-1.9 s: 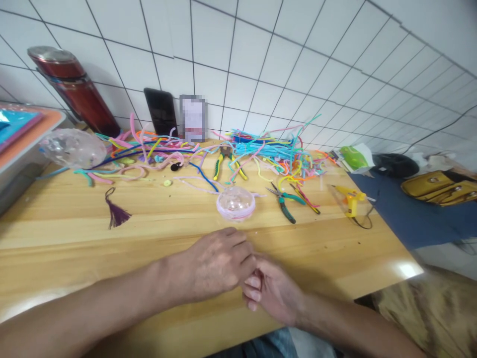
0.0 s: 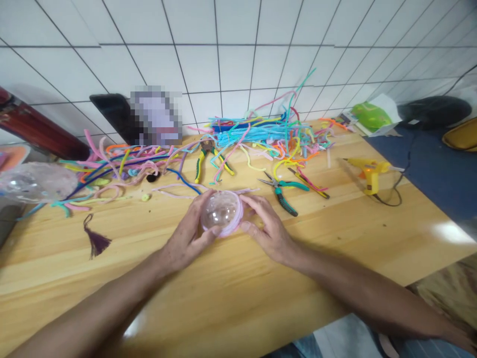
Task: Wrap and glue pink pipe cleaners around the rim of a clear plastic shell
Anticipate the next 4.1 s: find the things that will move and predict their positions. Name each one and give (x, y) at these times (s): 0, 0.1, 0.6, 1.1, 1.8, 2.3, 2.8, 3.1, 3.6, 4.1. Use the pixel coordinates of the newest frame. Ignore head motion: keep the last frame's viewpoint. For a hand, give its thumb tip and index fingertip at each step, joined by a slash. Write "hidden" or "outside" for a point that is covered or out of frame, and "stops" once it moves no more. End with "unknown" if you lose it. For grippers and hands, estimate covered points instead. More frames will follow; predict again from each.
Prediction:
clear plastic shell with pink rim: (222, 213) (224, 214) (225, 217) (227, 217) (227, 218) (228, 218) (227, 218) (227, 219) (228, 223) (226, 225)
left hand: (218, 227)/(214, 190) (219, 228)/(216, 191) (225, 238)/(219, 194) (230, 244)/(222, 193) (228, 244)/(222, 194) (231, 238)/(225, 194) (231, 244)/(224, 195) (233, 240)/(226, 196) (232, 250)/(222, 198) (226, 253)/(222, 196)
right hand: (242, 225)/(235, 195) (242, 223)/(235, 195) (238, 228)/(234, 201) (232, 236)/(233, 196) (238, 233)/(238, 194) (237, 236)/(239, 196) (237, 235)/(239, 196) (236, 237)/(240, 196) (241, 238)/(241, 198) (244, 233)/(237, 197)

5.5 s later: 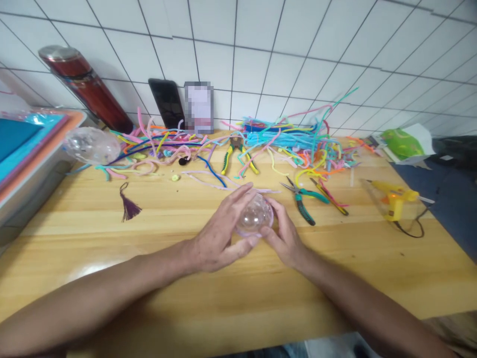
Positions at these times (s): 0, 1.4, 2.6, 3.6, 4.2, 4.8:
left hand: (254, 239)/(256, 192) (254, 243)/(260, 198) (249, 240)/(252, 201) (258, 243)/(253, 194) (252, 237)/(257, 196) (246, 231)/(248, 195)
right hand: (262, 229)/(264, 198) (260, 236)/(265, 198) (268, 229)/(266, 194) (264, 231)/(267, 196) (254, 239)/(256, 198) (283, 211)/(282, 184)

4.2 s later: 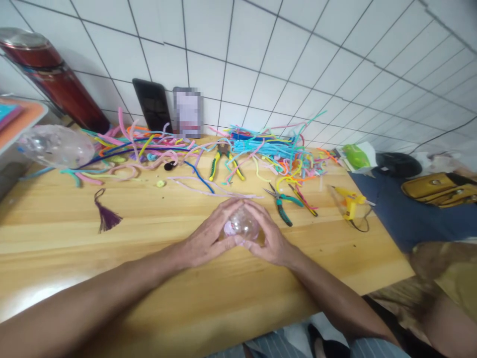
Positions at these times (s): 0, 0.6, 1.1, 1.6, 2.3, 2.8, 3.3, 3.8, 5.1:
clear plastic shell with pink rim: (241, 226) (238, 221) (236, 217) stops
teal, white and red pipe cleaner bunch: hidden hidden hidden hidden (294, 146) (247, 193) (248, 200) (252, 175) (254, 189)
left hand: (240, 240)/(245, 203) (234, 235)/(236, 202) (212, 212)/(221, 195) (213, 208)/(225, 198) (210, 191)/(217, 187) (243, 180)/(244, 183) (251, 180)/(243, 182) (249, 171)/(244, 177) (248, 173)/(244, 182)
right hand: (241, 241)/(243, 204) (267, 215)/(265, 191) (335, 156)/(338, 155) unknown

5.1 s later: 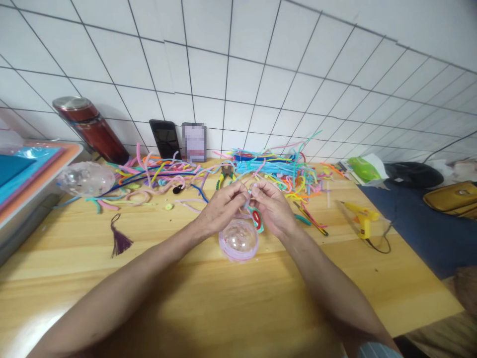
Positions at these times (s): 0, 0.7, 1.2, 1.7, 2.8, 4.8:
teal, white and red pipe cleaner bunch: (254, 211) (249, 207) (245, 203) (234, 184) (241, 197) (344, 169)
left hand: (248, 195)/(245, 204) (247, 196)/(243, 198) (243, 184)/(235, 189) (225, 169)/(220, 172) (239, 184)/(236, 189) (238, 201)/(234, 205)
right hand: (251, 189)/(254, 193) (247, 188)/(250, 195) (244, 192)/(246, 192) (247, 191)/(247, 187) (253, 185)/(254, 183) (337, 173)/(342, 169)

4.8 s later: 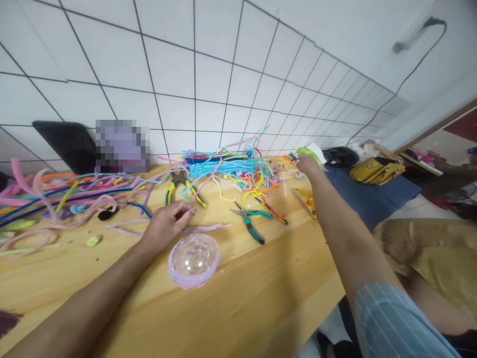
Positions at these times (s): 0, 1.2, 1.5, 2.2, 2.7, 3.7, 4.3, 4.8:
teal, white and red pipe cleaner bunch: (293, 159) (301, 176) (304, 181) stops
pale pink pipe cleaner: hidden hidden hidden (265, 146) (241, 146) (164, 187) (183, 180) (197, 186)
left hand: (193, 211)/(190, 216) (194, 211)/(190, 218) (194, 211)/(191, 217) (194, 211)/(191, 217) (189, 204)/(187, 211) (163, 182)/(171, 195) (177, 198)/(174, 225) (186, 195)/(170, 213)
right hand: (289, 163)/(292, 159) (269, 153)/(270, 150) unknown

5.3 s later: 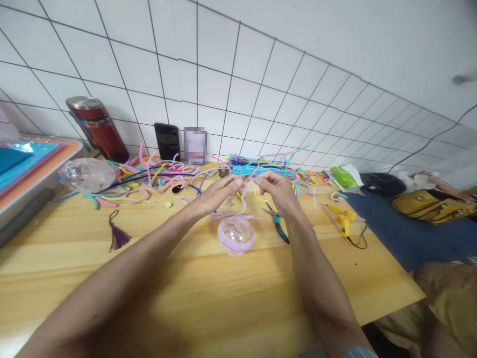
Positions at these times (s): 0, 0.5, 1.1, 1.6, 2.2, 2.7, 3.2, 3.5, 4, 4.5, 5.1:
pale pink pipe cleaner: (245, 191) (243, 182) (248, 179) (247, 182) (249, 183) (248, 182) (249, 181) (250, 181) (249, 181) (249, 183) (259, 179)
left hand: (244, 181)/(244, 188) (245, 180)/(232, 193) (245, 186)/(228, 198) (246, 187)/(233, 200) (247, 189)/(238, 201) (248, 196)/(235, 205) (248, 192)/(247, 200) (249, 191)/(239, 201) (248, 189)/(242, 201) (244, 192)/(242, 199) (244, 194)/(241, 202)
right hand: (254, 178)/(257, 185) (247, 179)/(251, 177) (256, 173)/(253, 176) (250, 177)/(252, 182) (256, 174)/(259, 185) (249, 175)/(244, 188) (249, 175)/(248, 189) (257, 171)/(253, 183) (256, 172)/(251, 182) (259, 170)/(253, 179) (269, 166)/(261, 176)

